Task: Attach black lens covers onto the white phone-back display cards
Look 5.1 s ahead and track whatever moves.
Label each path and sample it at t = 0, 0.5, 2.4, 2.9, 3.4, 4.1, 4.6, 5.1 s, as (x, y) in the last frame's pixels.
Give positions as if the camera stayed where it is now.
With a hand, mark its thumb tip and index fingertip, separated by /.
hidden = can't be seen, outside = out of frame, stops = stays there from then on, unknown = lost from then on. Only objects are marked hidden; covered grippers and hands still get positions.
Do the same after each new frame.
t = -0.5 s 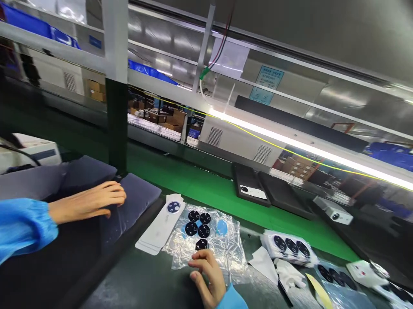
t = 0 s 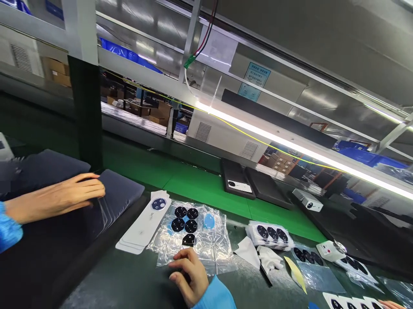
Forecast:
white phone-back display card: hidden hidden hidden hidden hidden (127, 306) (121, 298) (121, 298)
white phone-back display card: (146, 222) (146, 222) hidden hidden (186, 297) (188, 303) (197, 305) (206, 307)

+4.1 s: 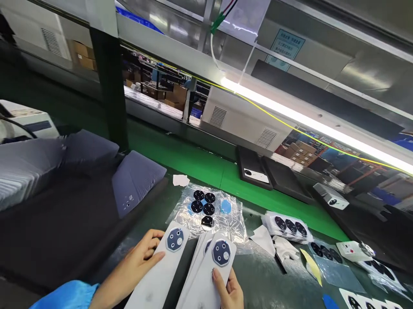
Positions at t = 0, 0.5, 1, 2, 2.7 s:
white phone-back display card: (160, 270) (155, 263) stops
white phone-back display card: hidden hidden (186, 278) (184, 279) (177, 279)
white phone-back display card: (210, 276) (217, 279) (225, 283) (269, 307) outside
left hand: (169, 248)/(166, 240) (191, 271)/(194, 247) (182, 257)/(187, 237) outside/(214, 297) outside/(201, 295)

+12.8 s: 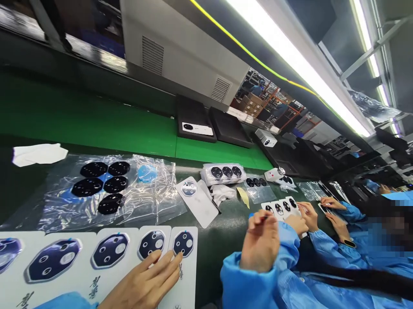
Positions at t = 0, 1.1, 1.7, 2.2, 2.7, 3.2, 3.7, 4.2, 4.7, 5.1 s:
left hand: (165, 274)/(178, 272) (165, 275)/(176, 272) (170, 269)/(178, 270) (173, 269)/(177, 270) (172, 268)/(178, 270) (169, 266)/(178, 271) (172, 270)/(178, 272) (166, 268)/(178, 271) (166, 274)/(178, 272) (166, 273)/(177, 274)

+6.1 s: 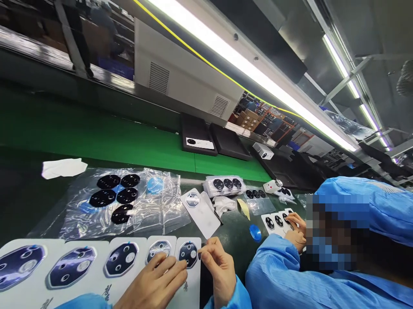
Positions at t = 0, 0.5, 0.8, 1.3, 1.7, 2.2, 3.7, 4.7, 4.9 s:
left hand: (180, 275)/(187, 275) (169, 267)/(184, 262) (168, 265)/(183, 260) (178, 250)/(164, 273) (190, 262)/(181, 284) (196, 259)/(177, 288) (170, 272)/(181, 270) (169, 269)/(182, 269) (167, 269)/(181, 270)
right hand: (203, 251)/(195, 258) (190, 267)/(173, 268) (205, 261)/(183, 244) (190, 282)/(185, 268) (184, 297)/(185, 276) (186, 292)/(185, 283) (196, 247)/(192, 249) (195, 248)/(185, 250) (195, 248)/(186, 250)

